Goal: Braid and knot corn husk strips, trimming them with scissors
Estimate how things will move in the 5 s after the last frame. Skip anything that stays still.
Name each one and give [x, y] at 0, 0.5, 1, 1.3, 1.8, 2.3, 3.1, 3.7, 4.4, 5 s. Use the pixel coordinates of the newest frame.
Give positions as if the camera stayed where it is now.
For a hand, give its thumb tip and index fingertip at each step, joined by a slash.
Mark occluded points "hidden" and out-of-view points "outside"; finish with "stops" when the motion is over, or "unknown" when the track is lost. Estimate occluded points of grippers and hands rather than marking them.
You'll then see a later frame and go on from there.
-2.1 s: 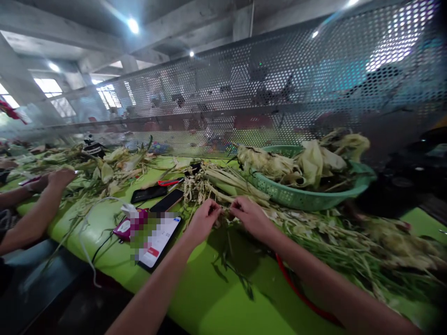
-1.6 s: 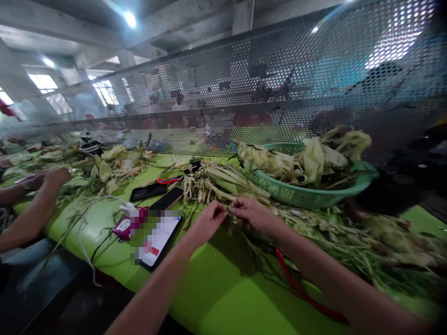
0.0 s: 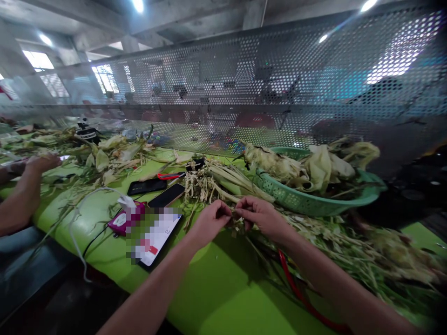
left hand: [229, 218]/[230, 215] [230, 220]/[232, 216] [229, 218]/[231, 216] [228, 213]/[229, 212] [227, 212]/[228, 210] [229, 219]/[227, 210] [227, 212]/[229, 214] [237, 218]/[228, 216] [228, 216]/[229, 215] [221, 206]/[219, 208]
right hand: [235, 210]/[239, 212] [233, 211]/[238, 212] [234, 211]/[237, 208] [234, 209]/[236, 208] [233, 214]/[231, 213] [235, 213]/[233, 214] [235, 212]/[234, 213] [234, 213]/[233, 213] [233, 212]/[233, 214] [242, 203]/[249, 209]

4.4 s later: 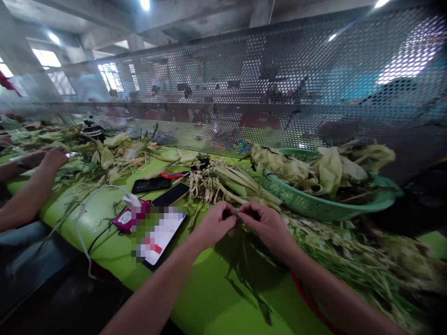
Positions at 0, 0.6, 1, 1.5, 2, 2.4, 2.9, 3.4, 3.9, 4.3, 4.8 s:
braided corn husk strips: [238, 223] [236, 217] [240, 218] [241, 223] [237, 219] [232, 218] [231, 219] [232, 215] [235, 217] [236, 219] [237, 221]
left hand: [234, 218]/[235, 217] [227, 208]/[224, 209] [230, 205]/[227, 208] [247, 216]/[240, 221] [238, 214]/[235, 217] [232, 210]/[229, 211] [230, 212]/[230, 212] [231, 210]/[230, 212] [236, 212]/[234, 216] [234, 215]/[234, 217] [237, 221]/[232, 210]
right hand: [239, 213]/[239, 216] [249, 205]/[256, 211] [245, 205]/[255, 216] [245, 208]/[249, 216] [247, 204]/[251, 211] [238, 215]/[243, 214] [239, 216]/[239, 221] [241, 210]/[238, 207] [239, 210]/[241, 214] [241, 208]/[246, 213] [240, 212]/[241, 215]

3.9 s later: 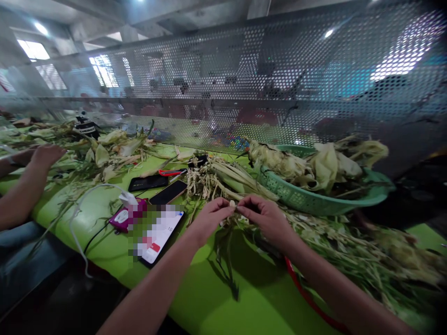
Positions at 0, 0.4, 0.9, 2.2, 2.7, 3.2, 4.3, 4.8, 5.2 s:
braided corn husk strips: [233, 214] [234, 216] [235, 217] [238, 225] [231, 218] [228, 213] [243, 212] [246, 224] [244, 223]
left hand: [234, 209]/[232, 212] [233, 212]/[232, 214] [235, 218]/[230, 206] [237, 226]/[240, 224] [230, 203]/[227, 206] [227, 201]/[224, 202] [257, 239]/[248, 223] [247, 224]/[247, 215] [243, 220]/[241, 214]
right hand: [238, 207]/[239, 210] [240, 205]/[244, 210] [238, 208]/[239, 212] [239, 209]/[242, 215] [236, 209]/[238, 214] [234, 211]/[238, 219] [249, 203]/[257, 212] [249, 226]/[252, 231] [245, 226]/[249, 226]

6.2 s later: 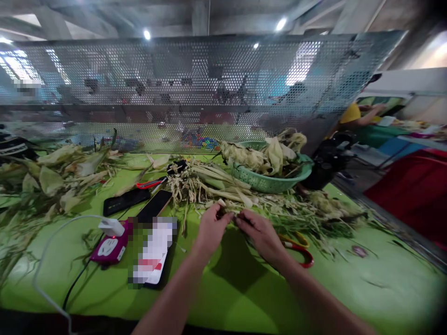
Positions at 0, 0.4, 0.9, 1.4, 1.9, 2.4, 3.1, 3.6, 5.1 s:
braided corn husk strips: [232, 218] [229, 215] [231, 214] [237, 222] [234, 219] [227, 215] [215, 217] [216, 218] [225, 224]
red and yellow handled scissors: [290, 245] [290, 245] [290, 245] [290, 245] [290, 245] [290, 245] [269, 234] hidden [255, 234]
left hand: [233, 213]/[232, 211] [229, 212]/[229, 208] [228, 213]/[232, 209] [232, 223]/[236, 220] [232, 216]/[234, 218] [229, 211]/[227, 216] [221, 206]/[219, 214] [221, 205]/[220, 213] [226, 210]/[231, 213]
right hand: [236, 218]/[242, 228] [234, 220]/[236, 226] [249, 213]/[248, 210] [243, 220]/[238, 218] [244, 222]/[243, 223] [254, 212]/[252, 210] [293, 240]/[280, 233] unknown

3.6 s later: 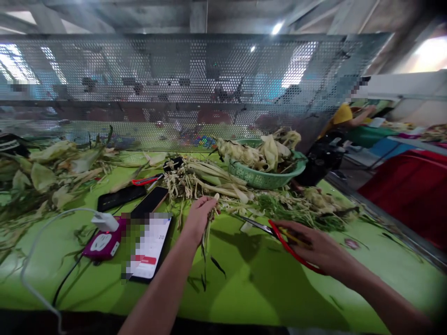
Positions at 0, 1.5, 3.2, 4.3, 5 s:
braided corn husk strips: [212, 212] [221, 218] [218, 203] [231, 207] [218, 211]
red and yellow handled scissors: hidden [250, 227] [273, 231] [273, 231] [250, 222]
left hand: [216, 199]/[216, 207] [222, 204]/[226, 207] unknown

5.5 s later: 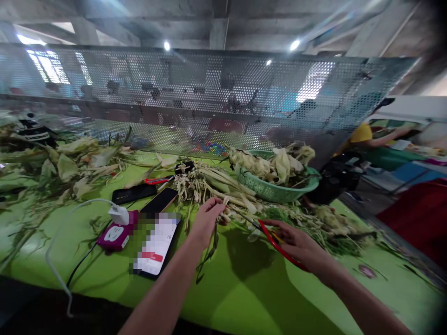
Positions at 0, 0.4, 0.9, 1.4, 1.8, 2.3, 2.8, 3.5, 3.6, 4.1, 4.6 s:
braided corn husk strips: [221, 213] [225, 214] [226, 217] [227, 217] [223, 216] [231, 212] [238, 219] [231, 216] [230, 217] [233, 215] [228, 212]
red and yellow handled scissors: [264, 229] [262, 227] [254, 226] [257, 227] [260, 232] [263, 241] stops
left hand: [226, 205]/[226, 207] [228, 206]/[228, 209] [231, 208]/[229, 211] [233, 210]/[231, 214] [226, 211]/[232, 204] [236, 211]/[232, 205] [245, 225]/[236, 227] [230, 206]/[228, 204] [231, 206]/[228, 204] [236, 212]/[233, 205] [227, 206]/[223, 202]
right hand: [274, 241]/[262, 221] [267, 244]/[257, 220] [260, 241]/[246, 220] [259, 243]/[249, 232] [271, 244]/[261, 227] [235, 207]/[235, 211] [240, 215]/[243, 220] [235, 222]/[235, 225] [236, 221]/[236, 226] [240, 215]/[243, 219] [239, 215]/[242, 215]

